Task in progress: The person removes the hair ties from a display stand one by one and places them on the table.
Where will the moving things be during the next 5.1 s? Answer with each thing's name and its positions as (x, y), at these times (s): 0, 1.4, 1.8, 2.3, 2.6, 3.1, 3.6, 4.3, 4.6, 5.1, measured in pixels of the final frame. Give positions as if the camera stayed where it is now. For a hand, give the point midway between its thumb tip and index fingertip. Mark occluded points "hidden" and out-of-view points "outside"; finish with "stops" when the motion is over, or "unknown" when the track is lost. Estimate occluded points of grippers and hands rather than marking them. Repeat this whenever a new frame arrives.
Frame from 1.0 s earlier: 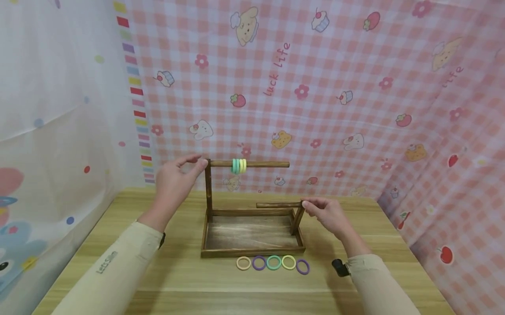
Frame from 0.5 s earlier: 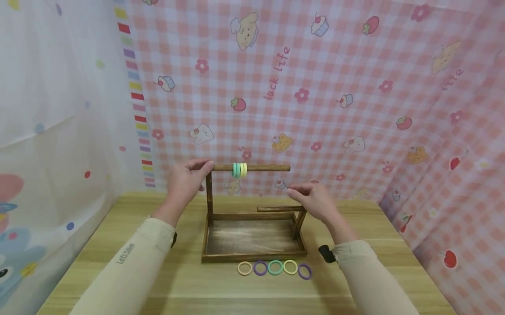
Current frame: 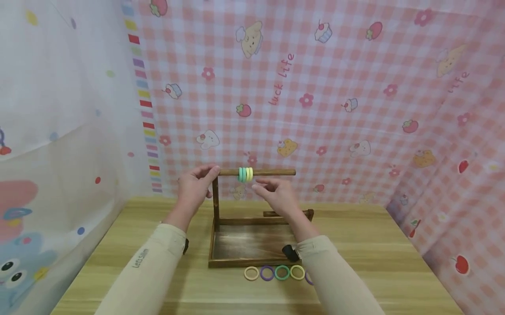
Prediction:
yellow hair tie: (252, 174) (257, 173) (274, 174) (290, 173) (300, 176) (301, 187) (289, 200) (254, 234) (245, 252) (235, 274)
right hand: (253, 182) (253, 179) (268, 178) (284, 178) (295, 179) (300, 186) (287, 201) (257, 236) (248, 253) (238, 274)

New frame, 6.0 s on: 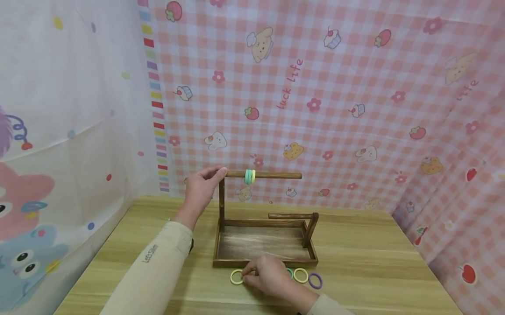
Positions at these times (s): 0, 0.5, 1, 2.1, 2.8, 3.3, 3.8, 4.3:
yellow hair tie: (253, 176) (253, 176) (253, 176) (253, 176) (253, 176) (252, 176) (264, 176) (288, 177)
right hand: (241, 272) (258, 237) (276, 211) (250, 180) (246, 180) (247, 181) (261, 180) (283, 180)

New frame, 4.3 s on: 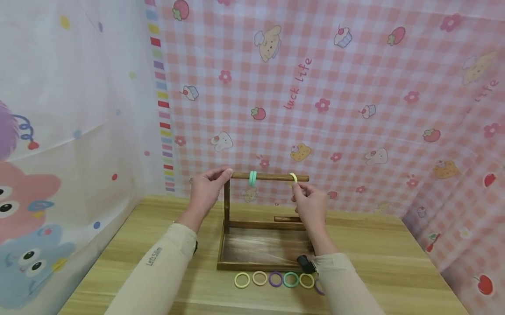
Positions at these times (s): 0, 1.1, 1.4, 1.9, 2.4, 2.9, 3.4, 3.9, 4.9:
yellow hair tie: (294, 179) (294, 197) (270, 215) (239, 256) (225, 277) (222, 280) stops
right hand: (290, 182) (292, 202) (270, 220) (242, 257) (230, 275) (227, 272) (233, 263) (246, 241) (252, 185)

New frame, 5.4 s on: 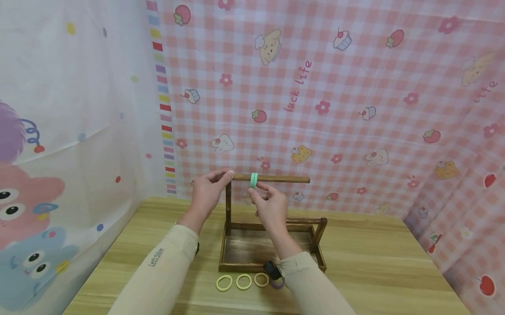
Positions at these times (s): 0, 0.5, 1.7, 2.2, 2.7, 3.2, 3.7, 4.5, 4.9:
mint green hair tie: (256, 179) (256, 180) (258, 179) (269, 179) (289, 180) (309, 180) (313, 187) (273, 217) (247, 245)
right hand: (250, 184) (250, 184) (253, 183) (264, 182) (284, 184) (302, 183) (307, 191) (276, 220) (251, 243)

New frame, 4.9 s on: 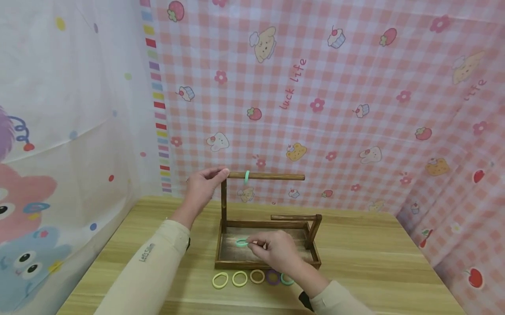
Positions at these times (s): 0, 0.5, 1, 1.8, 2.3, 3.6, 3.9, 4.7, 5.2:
mint green hair tie: (242, 242) (214, 272) (204, 281) stops
mint green hair tie: (247, 177) (247, 177) (247, 177) (247, 177) (247, 177) (248, 178) (248, 178) (279, 178) (305, 179)
right hand: (247, 241) (219, 268) (211, 272) (234, 246) (257, 204) (244, 180) (244, 181) (273, 181) (296, 182)

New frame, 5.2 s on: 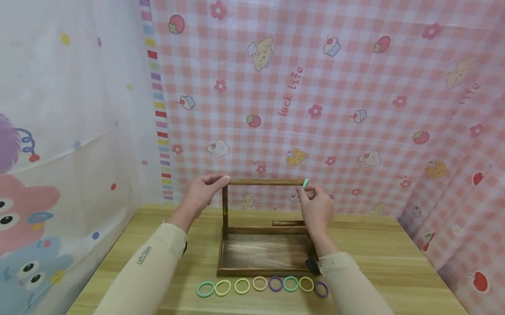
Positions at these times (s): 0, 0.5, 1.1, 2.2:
mint green hair tie: (305, 184) (301, 197) (264, 223) (207, 304)
right hand: (296, 186) (294, 200) (265, 227) (211, 299)

